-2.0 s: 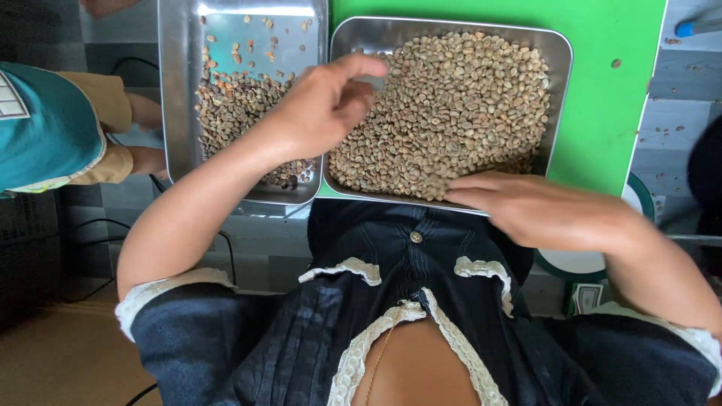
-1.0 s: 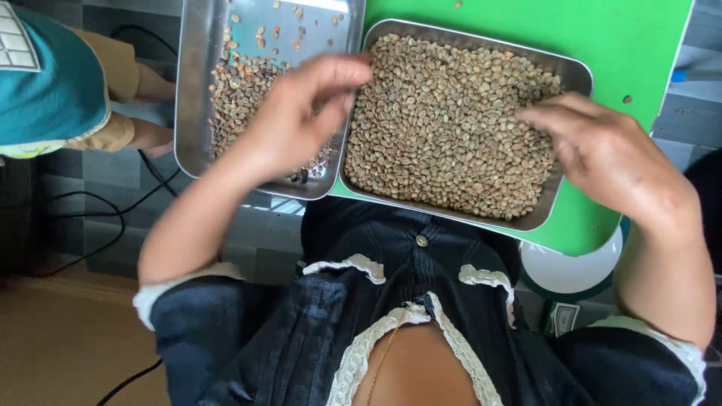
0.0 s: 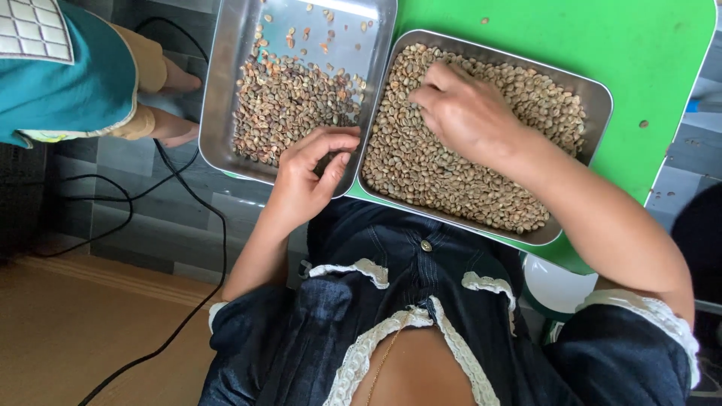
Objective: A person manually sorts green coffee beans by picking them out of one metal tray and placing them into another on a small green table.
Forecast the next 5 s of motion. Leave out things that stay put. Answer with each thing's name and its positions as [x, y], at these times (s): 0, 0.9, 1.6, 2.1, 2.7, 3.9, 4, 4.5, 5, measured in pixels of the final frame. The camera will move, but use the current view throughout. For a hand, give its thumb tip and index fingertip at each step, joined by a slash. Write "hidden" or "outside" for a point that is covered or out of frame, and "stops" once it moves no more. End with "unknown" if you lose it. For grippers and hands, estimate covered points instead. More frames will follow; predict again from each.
left hand: [351, 156]/[357, 141] [360, 165]/[374, 141] [320, 137]/[328, 119] [306, 142]/[307, 118] [246, 91]/[215, 47] [425, 102]/[455, 120] [440, 106]/[447, 122] [481, 102]/[496, 113] [390, 133]/[400, 122]
right hand: [428, 103]/[418, 102] [523, 108]/[522, 100] [348, 98]/[334, 39] [563, 131]/[529, 121] [493, 156]/[455, 160] [586, 145]/[588, 137] [586, 145]/[588, 135] [584, 147]/[586, 137] [586, 154]/[592, 122]

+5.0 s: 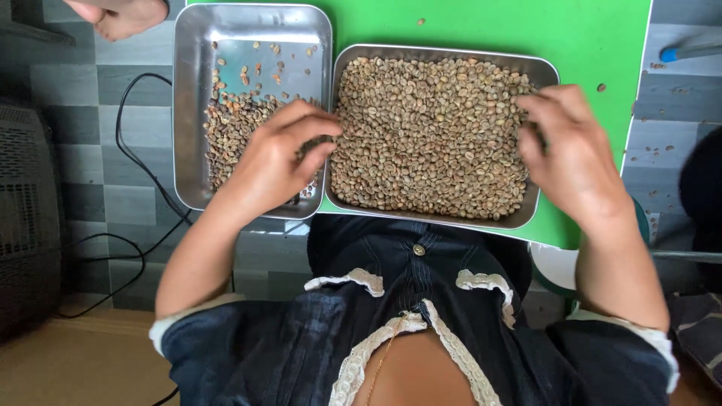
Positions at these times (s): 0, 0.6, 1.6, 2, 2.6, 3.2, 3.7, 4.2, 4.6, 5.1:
left hand: [333, 143]/[339, 132] [335, 143]/[346, 135] [333, 147]/[339, 136] [329, 100]/[374, 111] [286, 153]/[293, 132] [307, 161]/[317, 139] [311, 169]/[316, 143] [312, 173]/[325, 154] stops
right hand: [526, 130]/[522, 99] [465, 173]/[417, 144] [430, 103]/[432, 110] [361, 131]/[352, 112] [460, 151]/[450, 124] [468, 153]/[459, 125] outside [581, 95]/[615, 39] [534, 126]/[546, 80] [524, 114]/[521, 88]

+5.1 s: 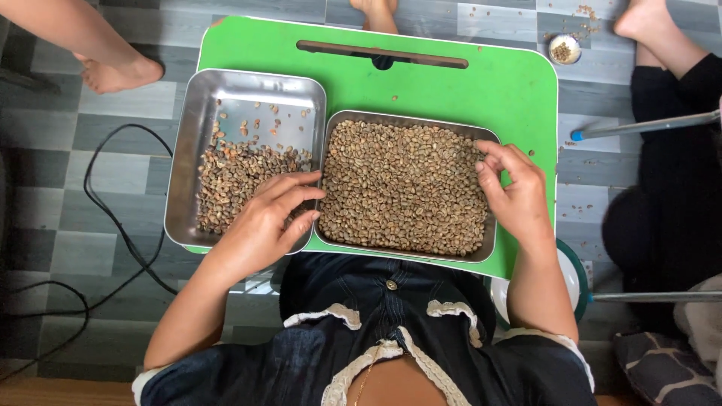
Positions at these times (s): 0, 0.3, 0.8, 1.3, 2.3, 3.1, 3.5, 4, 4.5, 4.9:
left hand: [312, 213]/[323, 197] [361, 226]/[375, 220] [361, 214]/[371, 204] [357, 209]/[367, 200] [353, 206]/[365, 195] [348, 197]/[361, 186] [351, 202]/[361, 192] [351, 202]/[361, 192] [352, 204]/[362, 195] [358, 210]/[365, 197]
right hand: [480, 164]/[476, 145] [466, 163]/[460, 148] [466, 178]/[463, 157] [402, 196]/[382, 169] [443, 193]/[426, 178] [441, 182]/[424, 167] [455, 180]/[445, 165] [470, 166]/[460, 149] [425, 217]/[396, 202] [444, 93]/[437, 95]

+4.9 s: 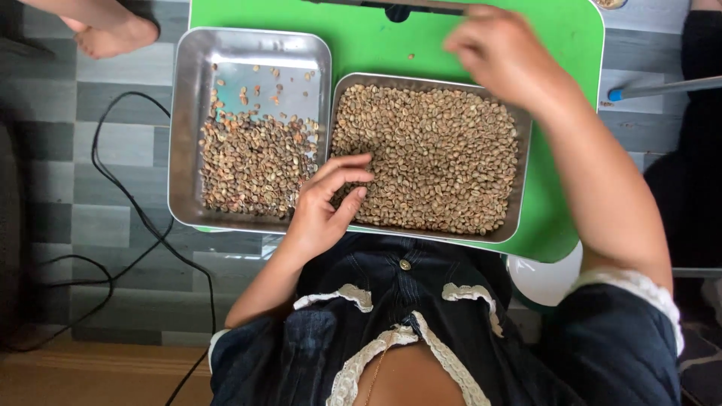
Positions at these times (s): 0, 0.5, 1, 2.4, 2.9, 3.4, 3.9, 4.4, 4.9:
left hand: [366, 191]/[373, 176] [367, 193]/[372, 177] [363, 194]/[370, 180] [362, 185]/[374, 175] [365, 187]/[375, 177] [358, 183]/[364, 162] [348, 177]/[351, 150] [347, 178]/[352, 151] [350, 188]/[360, 172]
right hand: [463, 48]/[455, 52] [420, 53]/[412, 59] [587, 95]/[576, 71] [504, 150]/[495, 134] [508, 161]/[496, 147] [505, 169]/[497, 145] [443, 151]/[422, 141] [416, 115]/[417, 107] [364, 74]/[364, 82]

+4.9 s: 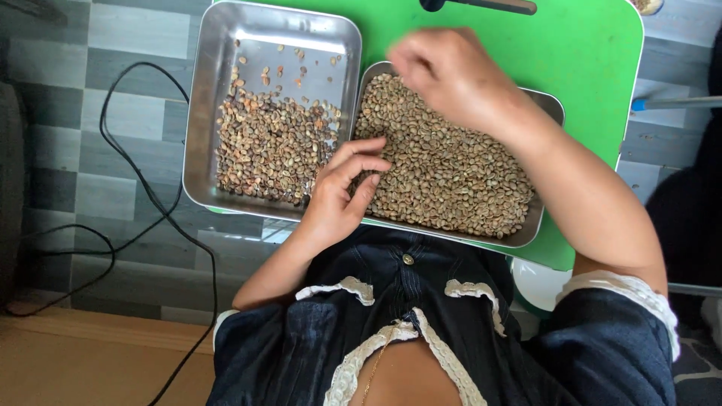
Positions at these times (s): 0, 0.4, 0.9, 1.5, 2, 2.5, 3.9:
left hand: [374, 183]/[387, 168] [376, 180]/[391, 166] [353, 186]/[361, 176] [352, 173]/[362, 171] [357, 172]/[365, 175] [362, 173]/[368, 176] [356, 184]/[374, 167]
right hand: [405, 68]/[405, 76] [439, 109]/[438, 116] [419, 126]/[400, 114] [493, 142]/[479, 143] [437, 150]/[431, 149] [468, 158]/[460, 158] [432, 216]/[401, 203]

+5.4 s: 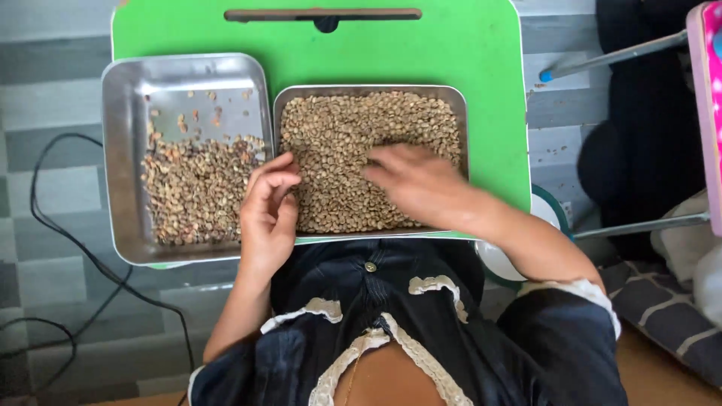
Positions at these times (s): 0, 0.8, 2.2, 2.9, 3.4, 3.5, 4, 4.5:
left hand: [291, 195]/[299, 180] [294, 193]/[300, 180] [299, 195]/[304, 181] [300, 196]/[305, 183] [299, 196]/[304, 183] [299, 195]/[304, 182] [292, 201]/[290, 178] [287, 198]/[283, 167]
right hand: [387, 181]/[366, 169] [428, 207]/[413, 205] [406, 153]/[399, 153] [408, 151]/[404, 141] [413, 151]/[413, 144] [413, 153]/[412, 144] [247, 135]/[220, 95] [476, 197]/[441, 198]

